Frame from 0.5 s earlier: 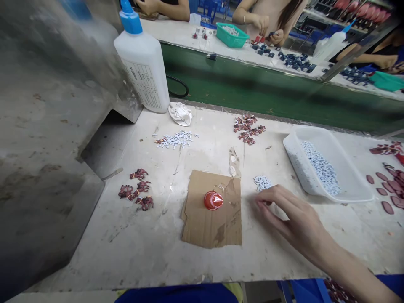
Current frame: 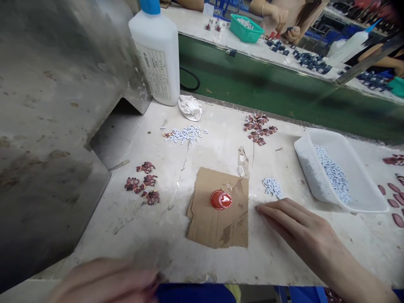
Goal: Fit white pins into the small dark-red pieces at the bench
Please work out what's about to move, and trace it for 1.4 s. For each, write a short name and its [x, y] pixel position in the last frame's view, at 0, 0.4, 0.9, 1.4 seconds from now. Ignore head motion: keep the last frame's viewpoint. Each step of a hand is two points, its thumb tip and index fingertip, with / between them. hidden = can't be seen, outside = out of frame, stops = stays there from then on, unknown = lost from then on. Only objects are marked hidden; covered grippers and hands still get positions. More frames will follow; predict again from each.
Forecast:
small dark-red piece with orange end: hidden hidden [202, 247] [211, 248]
small white pin: hidden [240, 204] [232, 201] [237, 205]
right hand: [275, 219]/[256, 213] [246, 206]/[242, 208] [239, 204]/[234, 208] [245, 211]/[238, 213]

